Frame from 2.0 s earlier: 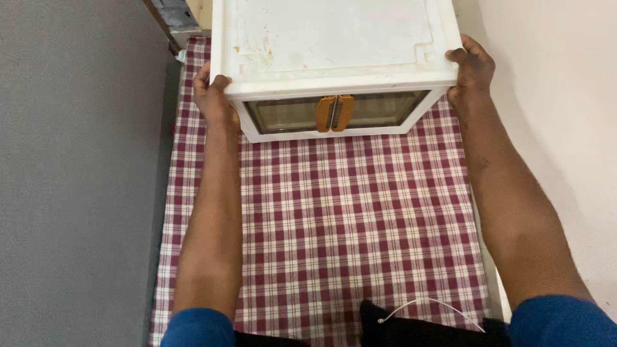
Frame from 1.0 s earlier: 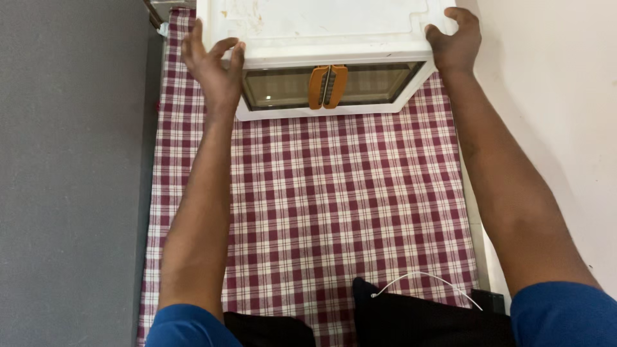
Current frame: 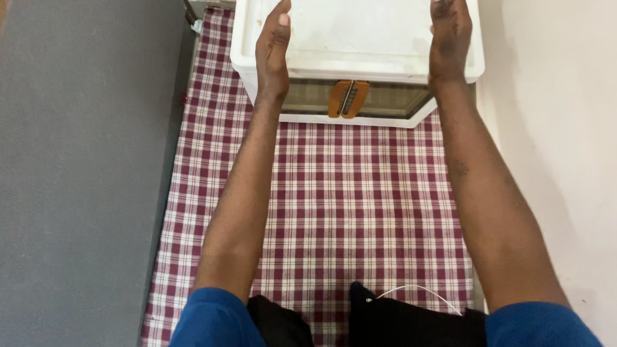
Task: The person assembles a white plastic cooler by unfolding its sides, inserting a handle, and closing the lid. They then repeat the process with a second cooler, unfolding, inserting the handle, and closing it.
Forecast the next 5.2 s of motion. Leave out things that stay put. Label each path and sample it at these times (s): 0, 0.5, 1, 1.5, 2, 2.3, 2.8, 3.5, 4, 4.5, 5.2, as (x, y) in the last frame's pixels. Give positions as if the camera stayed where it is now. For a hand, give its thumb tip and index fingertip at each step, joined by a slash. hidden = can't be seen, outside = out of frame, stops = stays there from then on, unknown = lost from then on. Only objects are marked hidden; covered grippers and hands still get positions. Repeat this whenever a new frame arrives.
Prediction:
left hand: (282, 23)/outside (249, 25)/outside unknown
right hand: (440, 5)/outside (487, 1)/outside unknown

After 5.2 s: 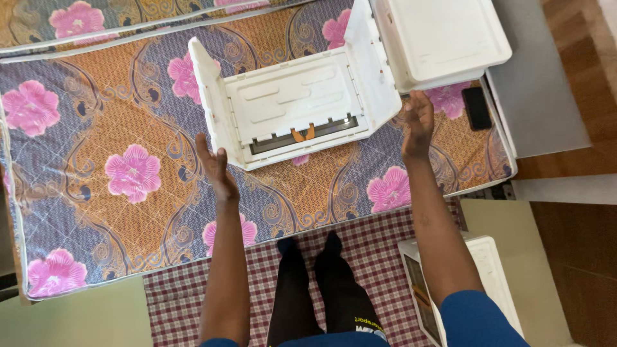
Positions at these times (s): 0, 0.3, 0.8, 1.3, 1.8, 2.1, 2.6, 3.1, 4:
white folding storage box with orange door handles: (297, 96) (299, 80) (299, 73) (296, 70) (292, 67) (292, 67) (298, 66) (305, 80) (305, 71)
left hand: (223, 150)/(196, 134) (235, 138)/(201, 125) (217, 134)/(190, 116) (218, 133)/(192, 120) (223, 126)/(197, 118) (266, 126)/(243, 102) (268, 112)/(244, 87) (267, 112)/(247, 90) (210, 79)/(204, 56)
right hand: (407, 106)/(417, 91) (392, 95)/(402, 79) (396, 84)/(409, 64) (391, 87)/(405, 72) (355, 107)/(356, 93) (325, 112)/(331, 100) (325, 102)/(324, 104) (333, 108)/(332, 112) (330, 32)/(336, 16)

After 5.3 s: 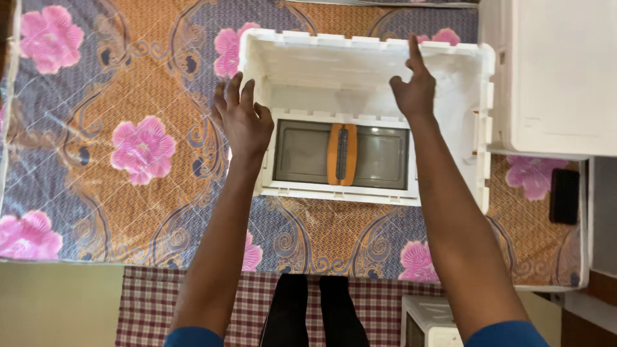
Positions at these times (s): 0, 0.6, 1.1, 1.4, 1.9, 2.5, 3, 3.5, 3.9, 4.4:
white folding storage box with orange door handles: (362, 118) (340, 104) (343, 91) (344, 88) (346, 96) (346, 111) (353, 124) (354, 133) (355, 134) (366, 152)
left hand: (254, 110)/(251, 85) (343, 69)/(332, 21) (348, 56)/(333, 7) (341, 48)/(323, 12) (332, 109)/(315, 79) (334, 131)/(315, 91) (340, 146)/(324, 104) (339, 167)/(325, 125) (328, 181)/(324, 134) (338, 199)/(334, 157)
right hand: (394, 79)/(416, 32) (445, 66)/(477, 33) (448, 55)/(467, 32) (454, 48)/(473, 24) (361, 109)/(368, 80) (355, 137)/(365, 94) (362, 151)/(374, 107) (379, 157)/(380, 126) (378, 164)/(378, 137) (358, 192)/(361, 158)

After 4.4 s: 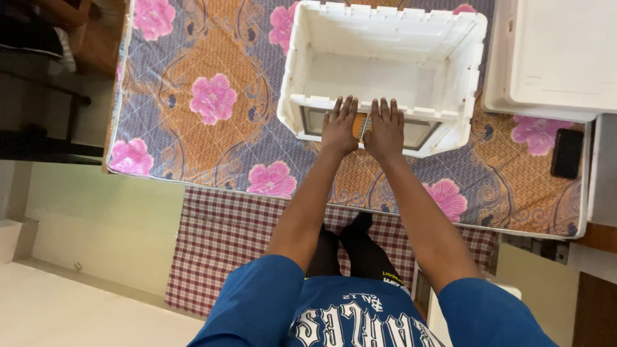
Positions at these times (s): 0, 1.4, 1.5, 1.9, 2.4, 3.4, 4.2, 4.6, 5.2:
white folding storage box with orange door handles: (381, 79) (376, 76) (378, 74) (371, 81) (357, 97) (362, 95) (360, 81) stops
left hand: (354, 136)/(356, 96) (295, 141)/(276, 107) (295, 141)/(279, 106) (300, 144)/(282, 115) (351, 171)/(357, 140) (293, 146)/(262, 127) (327, 119)/(326, 92) (374, 114)/(380, 76) (518, 115)/(522, 73)
right hand: (372, 131)/(378, 100) (369, 154)/(373, 121) (366, 155)/(374, 121) (361, 156)/(366, 127) (417, 168)/(439, 149) (423, 165)/(451, 150) (486, 167)/(513, 157) (586, 206)/outside outside

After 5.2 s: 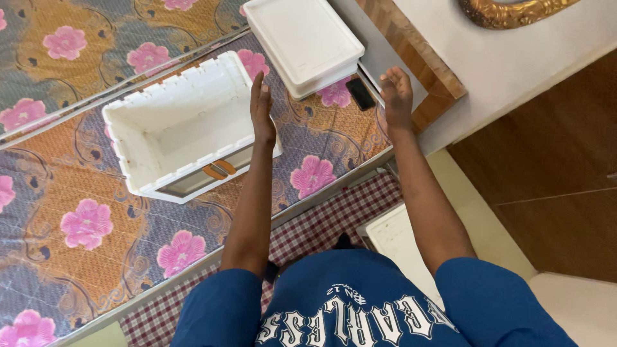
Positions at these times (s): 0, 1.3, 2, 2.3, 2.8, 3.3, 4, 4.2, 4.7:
white rectangular plastic rim frame: (304, 31) (304, 31) (314, 34) (316, 34) (323, 23) (284, 14) (244, 51) (237, 66) (226, 90)
left hand: (265, 87)/(259, 70) (291, 83)/(285, 82) (298, 77)/(289, 81) (300, 79)/(288, 83) (293, 82)/(285, 83) (272, 70)/(265, 75) (253, 107)/(241, 109) (252, 118)/(239, 121) (225, 140)/(212, 144)
right hand: (385, 76)/(394, 67) (347, 82)/(345, 86) (312, 90)/(312, 94) (316, 93)/(317, 96) (328, 76)/(327, 79) (341, 60)/(336, 63) (327, 67)/(321, 67) (314, 80)/(313, 75) (300, 99)/(298, 91)

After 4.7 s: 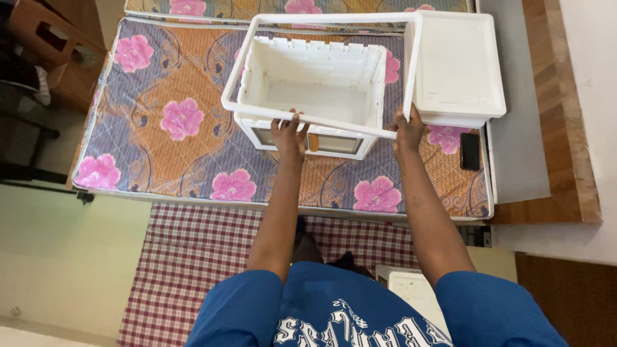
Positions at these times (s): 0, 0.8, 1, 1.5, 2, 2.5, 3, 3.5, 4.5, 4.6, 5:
white rectangular plastic rim frame: (325, 72) (319, 80) (317, 82) (312, 81) (314, 84) (313, 83) (313, 81) (320, 83) stops
left hand: (297, 117)/(284, 112) (246, 122)/(231, 119) (247, 128)/(232, 123) (244, 130)/(232, 118) (248, 130)/(238, 120) (247, 129)/(239, 120) (248, 128)/(237, 119) (259, 132)/(243, 116) (253, 118)/(247, 88) stops
right hand: (397, 114)/(399, 104) (389, 124)/(400, 112) (387, 125)/(398, 112) (386, 125)/(398, 111) (387, 125)/(400, 114) (387, 124)/(395, 111) (388, 125)/(394, 112) (394, 135)/(404, 118) (397, 117)/(403, 91) stops

